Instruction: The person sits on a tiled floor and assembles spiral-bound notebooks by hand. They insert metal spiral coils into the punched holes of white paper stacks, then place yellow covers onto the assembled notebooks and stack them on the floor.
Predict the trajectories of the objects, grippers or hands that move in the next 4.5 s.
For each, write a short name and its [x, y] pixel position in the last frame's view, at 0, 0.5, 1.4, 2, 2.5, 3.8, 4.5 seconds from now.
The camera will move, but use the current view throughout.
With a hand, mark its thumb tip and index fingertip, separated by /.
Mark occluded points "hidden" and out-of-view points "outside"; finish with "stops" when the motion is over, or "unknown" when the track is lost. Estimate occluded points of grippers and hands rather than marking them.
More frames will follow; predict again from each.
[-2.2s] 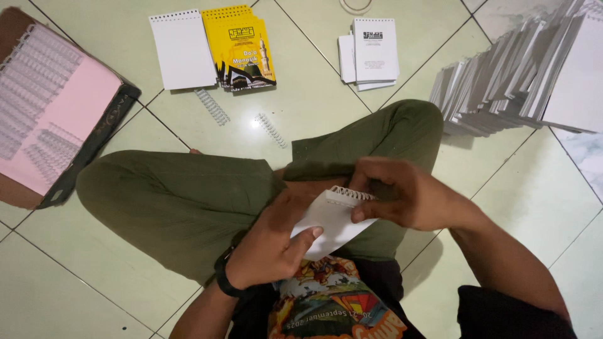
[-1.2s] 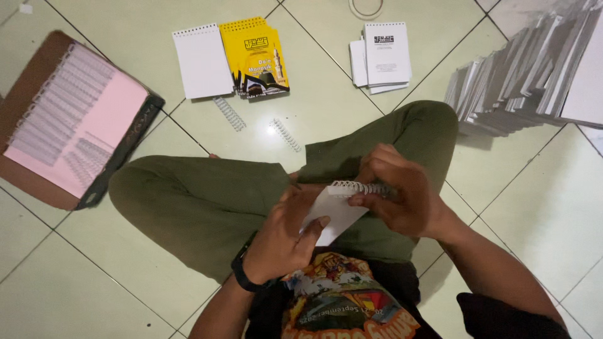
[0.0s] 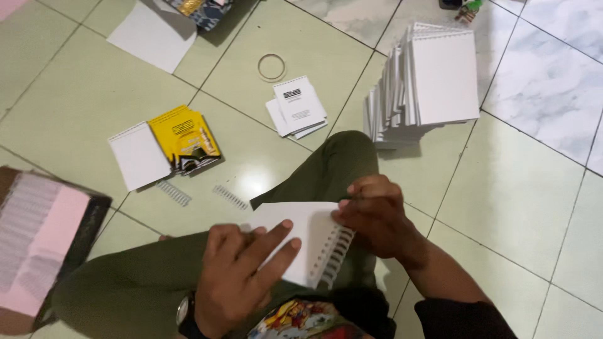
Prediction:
white spiral-bound notebook: [300, 240] [471, 80] [452, 81] stops
stack of printed white punched pages: [300, 104] [300, 104] [294, 101] [300, 95] [248, 136] [226, 154] [99, 156]
left hand: [271, 262]/[294, 243] [456, 78]/[422, 43] [285, 112]/[270, 104] [287, 93]/[281, 89] [237, 142]/[227, 131] [211, 162]/[197, 152] [87, 173]/[66, 160]
right hand: [336, 223]/[335, 214] [493, 72]/[510, 51] [305, 107]/[316, 97] [303, 109]/[318, 90] [260, 145]/[259, 128] [235, 172]/[236, 161] [153, 166]/[159, 127]

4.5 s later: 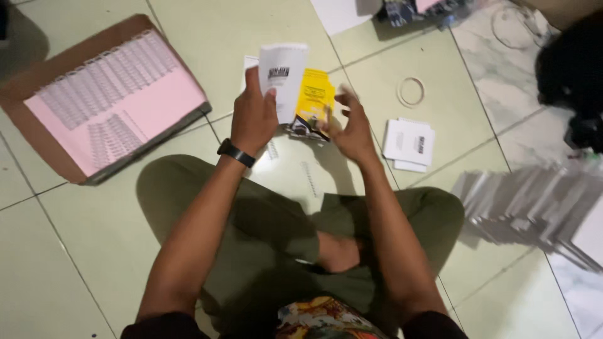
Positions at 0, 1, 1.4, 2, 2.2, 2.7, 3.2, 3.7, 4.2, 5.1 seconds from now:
stack of printed white punched pages: [282, 81] [266, 89] [271, 129] [345, 113] [382, 129] [392, 137] [392, 132] [391, 135] [396, 142] [269, 53]
yellow printed cover: [312, 105] [344, 98] [283, 95] [348, 120] [373, 138] [372, 148] [372, 144] [372, 146] [373, 144] [257, 53]
left hand: [272, 92]/[264, 68] [270, 103]/[263, 79] [276, 105]/[270, 89] [342, 118]/[324, 98] [363, 133]/[363, 118] [367, 145]/[359, 123] [369, 141]/[368, 127] [366, 142]/[363, 132] [375, 139]/[371, 132] [256, 54]/[243, 46]
right hand: [315, 121]/[341, 90] [349, 109]/[346, 106] [295, 131]/[282, 111] [350, 138]/[356, 121] [372, 147]/[384, 139] [375, 149]/[392, 137] [379, 148]/[384, 140] [375, 147]/[379, 148] [378, 162]/[387, 148] [307, 136]/[311, 118]

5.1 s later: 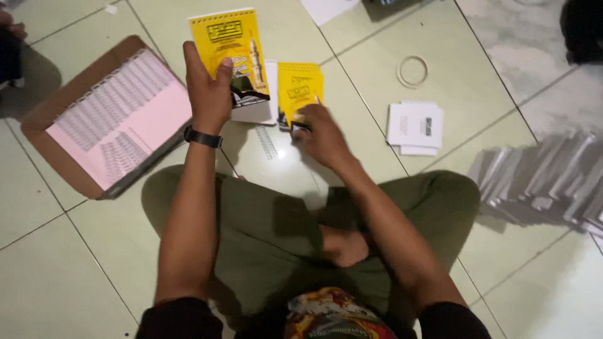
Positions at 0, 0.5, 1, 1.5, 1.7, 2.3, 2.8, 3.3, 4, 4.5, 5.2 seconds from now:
stack of printed white punched pages: [231, 58] [167, 57] [180, 72] [274, 102] [286, 109] [365, 126] [377, 132] [372, 132] [359, 148] [303, 114] [263, 90]
yellow printed cover: [231, 58] [167, 57] [180, 72] [247, 89] [257, 89] [339, 122] hidden hidden hidden hidden hidden
blank white punched back cover: [259, 105] [254, 95] [253, 99] [290, 96] [304, 104] [368, 128] [373, 137] [369, 136] [356, 143] [298, 110] [263, 92]
metal spiral coil: [311, 167] [311, 167] [311, 167] [311, 167] [311, 167] [311, 167] [311, 167] [311, 167] [311, 167] [311, 167] [366, 139]
left hand: [224, 60]/[210, 55] [161, 56]/[141, 50] [174, 71]/[151, 65] [270, 97]/[264, 91] [266, 91]/[275, 94] [355, 126]/[346, 110] [360, 137]/[361, 122] [359, 136]/[355, 125] [356, 146]/[342, 126] [299, 112]/[289, 93] [258, 89]/[248, 81]
right hand: [294, 134]/[297, 115] [253, 118]/[243, 100] [258, 99]/[255, 95] [275, 136]/[273, 111] [292, 143]/[290, 121] [363, 145]/[380, 129] [371, 143]/[377, 137] [374, 144]/[374, 143] [363, 166]/[370, 159] [340, 175]/[347, 160] [364, 144]/[366, 128]

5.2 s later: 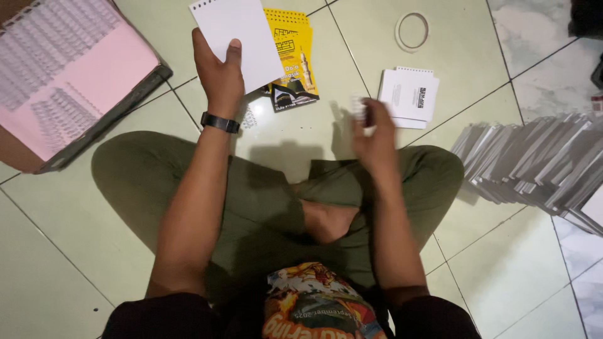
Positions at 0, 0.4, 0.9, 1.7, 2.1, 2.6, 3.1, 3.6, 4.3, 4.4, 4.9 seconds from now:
stack of printed white punched pages: [238, 43] [238, 43] [229, 50] [231, 52] [278, 75] [324, 135] [323, 135] [319, 140] stops
blank white punched back cover: [238, 43] [238, 43] [229, 50] [231, 52] [278, 75] [324, 135] [323, 135] [319, 140] stops
metal spiral coil: [359, 111] [348, 89] [381, 77] [368, 119] [363, 118] [383, 114] [379, 114] [353, 109] [343, 116] [341, 115] [341, 112]
left hand: [232, 42]/[219, 30] [235, 40]/[195, 26] [222, 44]/[204, 29] [227, 51]/[210, 35] [273, 75]/[246, 47] [321, 134]/[316, 100] [320, 131]/[321, 105] [318, 134]/[326, 104] stops
right hand: [356, 117]/[361, 99] [345, 116]/[372, 96] [372, 82]/[383, 68] [378, 131]/[386, 124] [369, 123]/[372, 118] [376, 116]/[389, 101] [380, 119]/[376, 102] [355, 128]/[352, 130] [362, 125]/[360, 127] [360, 125]/[357, 125] [356, 126]/[347, 126]

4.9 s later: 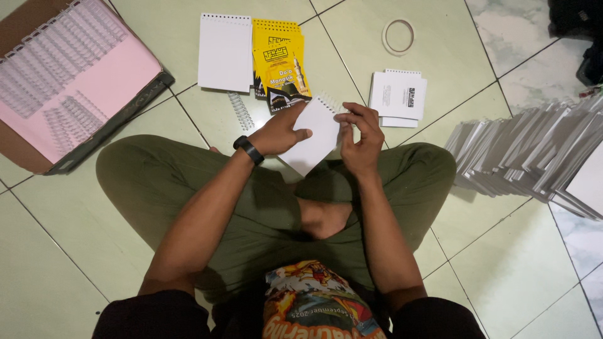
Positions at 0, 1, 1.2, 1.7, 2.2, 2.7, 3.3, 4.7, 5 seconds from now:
stack of printed white punched pages: [312, 136] [314, 140] [312, 142] [313, 151] [313, 159] [311, 158] [310, 156] [309, 156] [305, 152]
blank white punched back cover: [312, 136] [314, 140] [312, 142] [313, 151] [313, 159] [311, 158] [310, 156] [309, 156] [305, 152]
metal spiral coil: [331, 106] [341, 115] [340, 117] [342, 132] [345, 145] [343, 144] [340, 142] [340, 136] [335, 131]
left hand: [314, 131]/[315, 101] [316, 135]/[318, 110] [316, 138]/[316, 112] [315, 145]/[320, 115] [314, 154]/[326, 127] [313, 152]/[326, 126] [312, 149]/[326, 125] [311, 153]/[324, 129] [309, 148]/[320, 124]
right hand: [345, 120]/[337, 119] [340, 133]/[347, 113] [338, 136]/[345, 117] [339, 132]/[340, 132] [334, 131]/[334, 130] [333, 126]/[332, 129] [333, 122]/[333, 123] [331, 127]/[336, 131] [331, 129]/[336, 133]

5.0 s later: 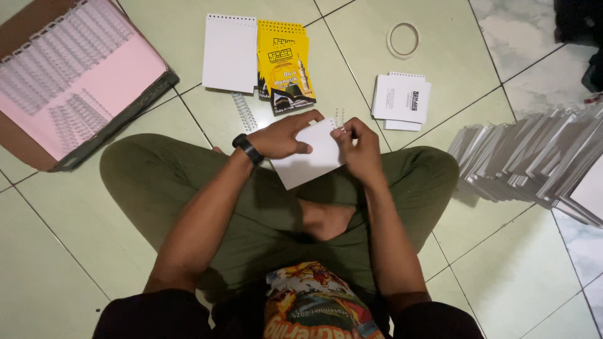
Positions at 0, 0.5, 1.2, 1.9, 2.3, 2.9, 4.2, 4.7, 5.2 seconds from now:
stack of printed white punched pages: [308, 153] [305, 148] [303, 140] [303, 139] [305, 143] [306, 148] [314, 159] [324, 155] [353, 163]
blank white punched back cover: [308, 153] [305, 148] [303, 140] [303, 139] [305, 143] [306, 148] [314, 159] [324, 155] [353, 165]
metal spiral coil: [338, 134] [335, 128] [331, 118] [331, 117] [334, 122] [334, 125] [346, 146] [351, 139] [378, 171]
left hand: [312, 150]/[324, 126] [309, 144]/[321, 115] [308, 136]/[318, 106] [310, 135]/[318, 103] [303, 136]/[316, 108] [308, 142]/[320, 118] [316, 156]/[329, 132] [318, 154]/[336, 135] [341, 165]/[359, 157]
right hand: [334, 131]/[339, 135] [332, 128]/[338, 131] [336, 128]/[340, 129] [341, 130]/[346, 132] [339, 137]/[345, 137] [335, 137]/[340, 137] [337, 132]/[341, 133] [348, 135]/[348, 129] [371, 169]/[371, 164]

